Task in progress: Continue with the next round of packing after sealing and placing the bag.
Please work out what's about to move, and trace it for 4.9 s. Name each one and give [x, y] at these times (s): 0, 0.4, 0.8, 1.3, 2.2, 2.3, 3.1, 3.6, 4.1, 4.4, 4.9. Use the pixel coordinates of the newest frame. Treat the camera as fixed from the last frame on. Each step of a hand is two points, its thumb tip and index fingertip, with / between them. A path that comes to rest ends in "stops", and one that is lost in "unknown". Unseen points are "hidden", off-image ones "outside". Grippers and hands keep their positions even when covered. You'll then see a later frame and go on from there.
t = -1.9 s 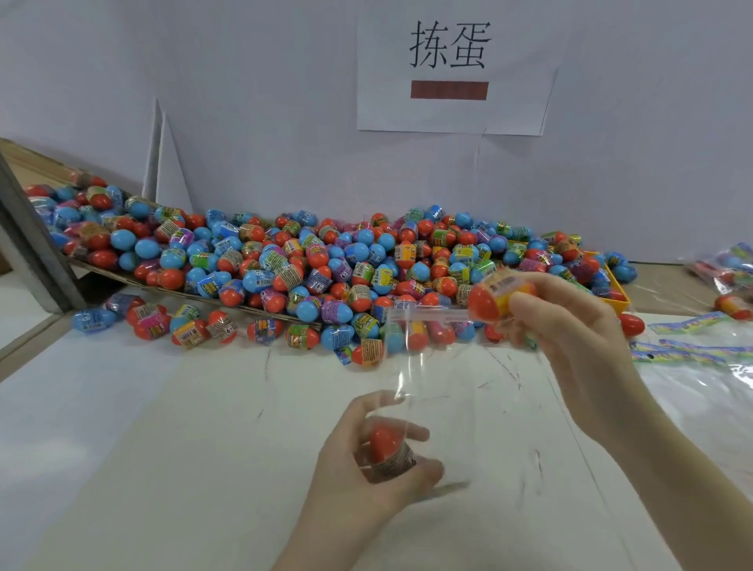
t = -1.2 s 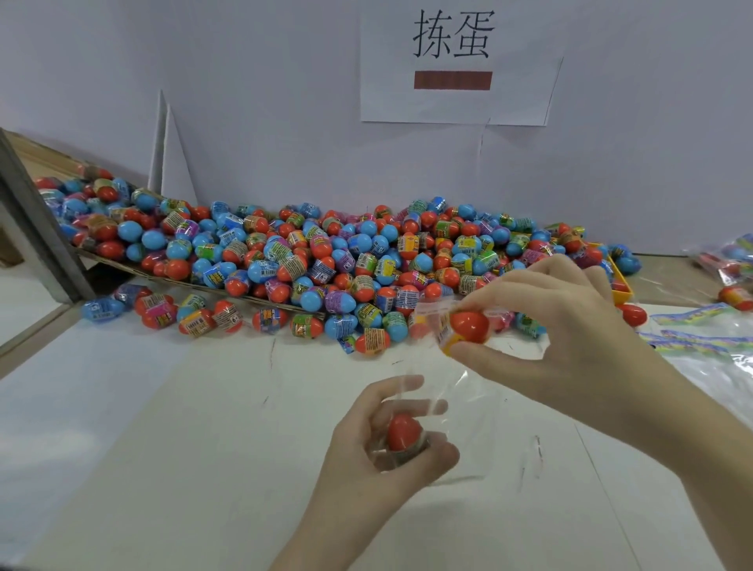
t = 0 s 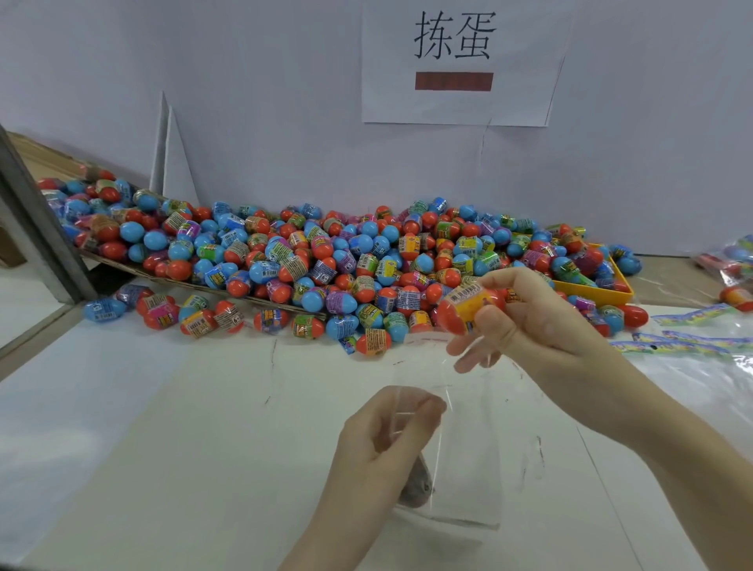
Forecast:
clear plastic bag with colorful header: [453, 433] [437, 429] [441, 453] [460, 454] [449, 472] [442, 474] [434, 457] [423, 451] [428, 448] [436, 448] [445, 459]
red egg with gray label: [414, 483] [405, 478] [420, 490] [432, 487] [423, 502] [416, 495] [414, 495] [405, 486] [411, 485] [424, 491] [421, 472]
red egg with orange label: [469, 305] [495, 306] [442, 359] [433, 383] [455, 419] [453, 440] [456, 474] [444, 464] [450, 463] [456, 466] [464, 475]
red egg with blue label: [438, 294] [438, 294] [438, 294] [438, 294] [438, 294] [438, 294] [438, 294] [443, 301] [456, 302] [453, 343] [431, 408]
left hand: [449, 403]/[454, 401] [454, 404]/[434, 410] [472, 417]/[451, 400] [470, 422]/[464, 383] [440, 392]/[464, 402] [433, 387]/[458, 398] [452, 468]/[438, 418] [461, 457]/[420, 397] [440, 415]/[423, 392] [443, 445]/[435, 390] [461, 445]/[456, 400]
right hand: [490, 315]/[460, 297] [488, 327]/[487, 290] [443, 377]/[430, 340] [432, 388]/[412, 365] [431, 403]/[428, 407] [429, 407]/[428, 419] [437, 323]/[436, 324] [435, 303]/[441, 274] [445, 334]/[449, 278] [453, 367]/[432, 334] [415, 403]/[403, 377]

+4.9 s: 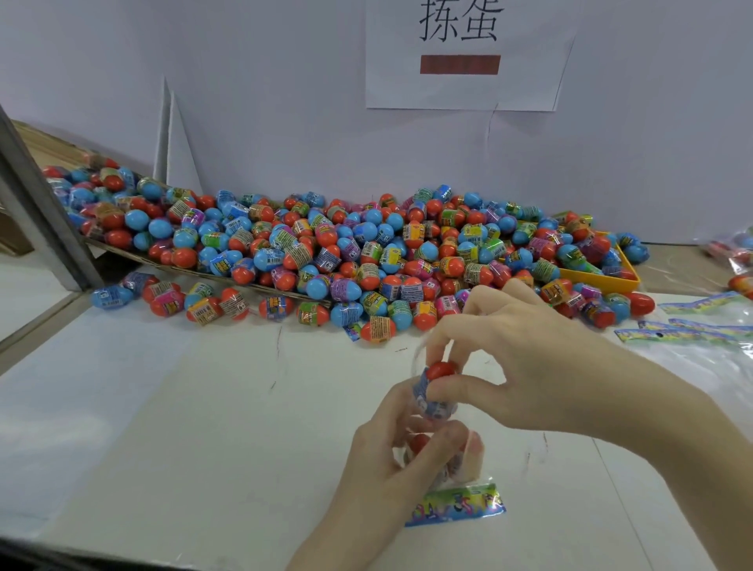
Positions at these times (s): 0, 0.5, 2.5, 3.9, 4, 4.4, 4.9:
clear plastic bag with colorful header: [449, 441] [439, 427] [435, 447] [441, 470] [439, 466] stops
red egg with gray label: [426, 453] [418, 468] [416, 469] [419, 485] [417, 482] [415, 488] [416, 489]
red egg with orange label: [468, 457] [452, 456] [455, 466] [462, 496] [459, 492] [452, 486] [453, 487]
red egg with blue label: [437, 390] [402, 411] [402, 408] [430, 437] stops
red egg with pink label: [447, 307] hidden [443, 424] [464, 443] [460, 439] [448, 443] [450, 442]
left hand: [465, 428]/[461, 384] [460, 415]/[437, 383] [447, 409]/[443, 388] [410, 366]/[430, 366] [410, 368]/[432, 365] [414, 372]/[435, 370] [421, 372]/[435, 365]
right hand: [420, 385]/[408, 361] [440, 291]/[423, 315] [429, 406]/[397, 396] [422, 350]/[418, 352] [423, 352]/[415, 354] [431, 351]/[443, 368] [425, 348]/[443, 371]

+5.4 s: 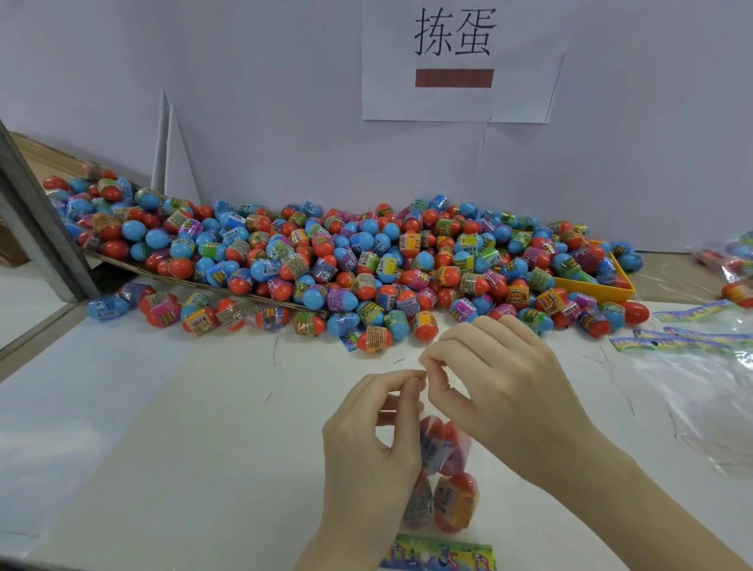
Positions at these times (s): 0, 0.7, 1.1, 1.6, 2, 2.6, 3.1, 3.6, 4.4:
clear plastic bag with colorful header: [442, 473] [439, 475] [429, 463] [430, 466] [428, 468] [431, 465] [430, 453] stops
red egg with gray label: [419, 499] [412, 495] [404, 489] [416, 484] [413, 488] [416, 485] [411, 470] stops
red egg with orange label: [454, 502] [451, 496] [444, 481] [450, 469] stops
red egg with blue label: [433, 445] [426, 446] [410, 442] [414, 442] [411, 446] [416, 448] [414, 438] [408, 413] [410, 416]
red egg with pink label: [455, 449] [452, 443] [441, 432] [437, 422] [434, 423] [439, 422] [449, 423] [445, 416] [443, 420]
thin adhesive backing strip: hidden [420, 371] [485, 331] hidden hidden hidden hidden hidden hidden
left hand: [424, 377]/[441, 380] [408, 364]/[426, 379] [379, 365]/[398, 378] [372, 365]/[393, 376] [371, 366]/[394, 379] [379, 364]/[398, 378] [370, 357]/[394, 367] [453, 429]/[432, 402] [408, 392]/[421, 378]
right hand: [432, 343]/[435, 363] [425, 350]/[423, 369] [521, 306]/[508, 314] [660, 315]/[645, 222] [600, 301]/[597, 280] [550, 266]/[564, 236] [464, 348]/[447, 312] [433, 395]/[413, 382] [427, 410]/[417, 387]

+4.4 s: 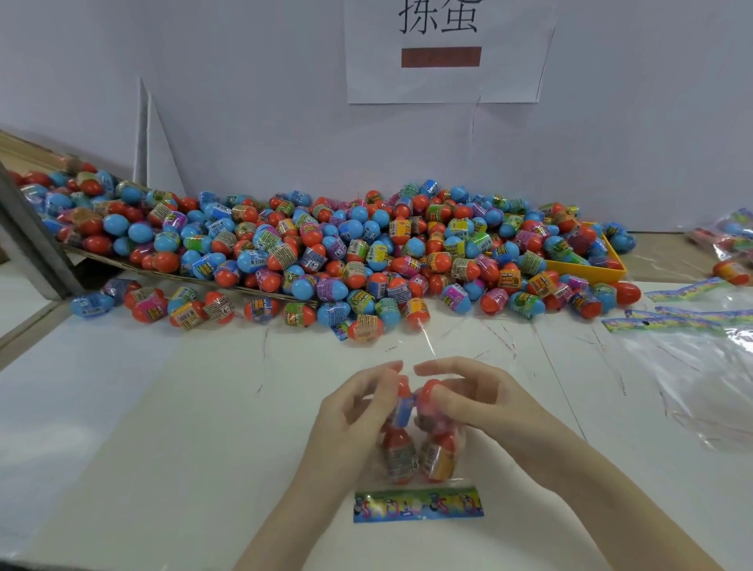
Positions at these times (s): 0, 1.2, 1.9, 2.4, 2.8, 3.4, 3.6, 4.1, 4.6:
clear plastic bag with colorful header: [419, 441] [416, 452] [420, 467] [417, 468] [419, 465] [425, 474] [424, 473] [428, 462] [422, 447]
red egg with gray label: [399, 454] [400, 470] [402, 486] [400, 486] [403, 483] [407, 495] [407, 497] [412, 479] [404, 463]
red egg with orange label: [439, 456] [437, 470] [442, 484] [440, 483] [442, 482] [447, 488] [448, 490] [453, 478] [444, 464]
red egg with blue label: [400, 404] [391, 414] [391, 428] [388, 429] [392, 428] [393, 439] [396, 440] [407, 424] [399, 412]
red egg with pink label: [433, 406] [428, 419] [429, 431] [426, 431] [430, 430] [429, 435] [432, 436] [443, 417] [434, 412]
left hand: [397, 379]/[411, 365] [356, 403]/[370, 399] [373, 398]/[381, 394] [361, 404]/[374, 384] [344, 417]/[354, 408] [399, 424]/[405, 412] [404, 428]/[410, 413] [394, 434]/[403, 439] [399, 414]/[393, 409]
right hand: [417, 397]/[407, 374] [454, 391]/[438, 385] [449, 394]/[435, 382] [452, 400]/[445, 392] [464, 398]/[454, 406] [461, 407]/[450, 414] [461, 389]/[442, 374] [425, 438]/[410, 391] [445, 416]/[415, 402]

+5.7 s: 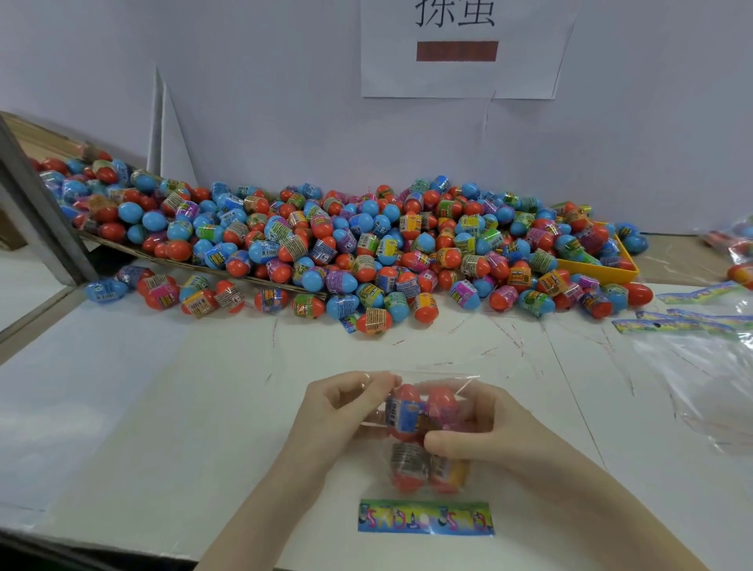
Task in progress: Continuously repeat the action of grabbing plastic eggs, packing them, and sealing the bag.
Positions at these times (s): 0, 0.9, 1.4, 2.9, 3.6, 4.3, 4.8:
clear plastic bag with colorful header: [426, 450] outside stops
clear plastic bag with colorful header: hidden hidden hidden [750, 359] [721, 362] outside [697, 284]
left hand: [390, 374]/[406, 383] [377, 353]/[383, 357] [378, 361]/[386, 367] [381, 368]/[390, 371] stops
right hand: [422, 439]/[408, 392] [649, 334]/[656, 330] [671, 378]/[674, 381] [680, 326]/[678, 348] [691, 356]/[704, 375] outside [680, 277]/[684, 261]

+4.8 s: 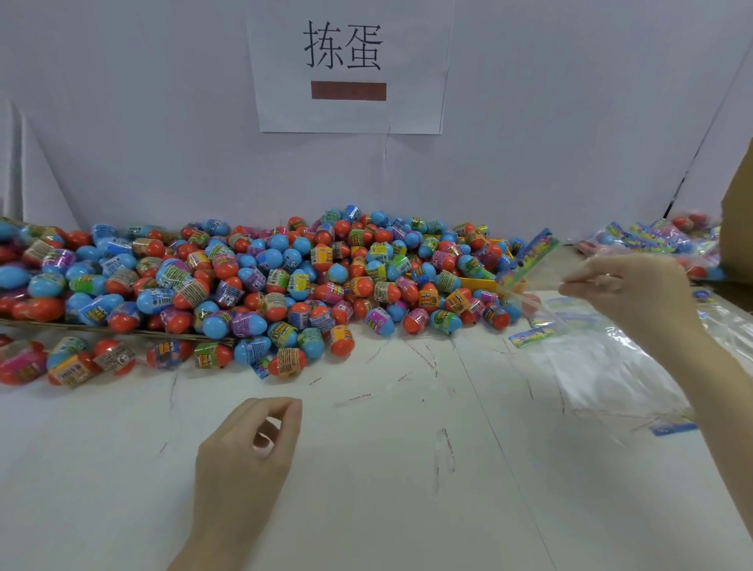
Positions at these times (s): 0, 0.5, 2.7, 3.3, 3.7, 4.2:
clear plastic bag with colorful header: [565, 294] [403, 322] [256, 400] [339, 484] stops
left hand: [297, 413]/[303, 415] [448, 317]/[432, 306] [239, 366]/[246, 361] [252, 424]/[164, 396] [424, 376]/[438, 416] [194, 403]/[140, 383]
right hand: [551, 290]/[551, 275] [429, 347]/[428, 334] [434, 324]/[427, 258] [419, 429]/[395, 288] [440, 398]/[422, 281] [401, 416]/[395, 362]

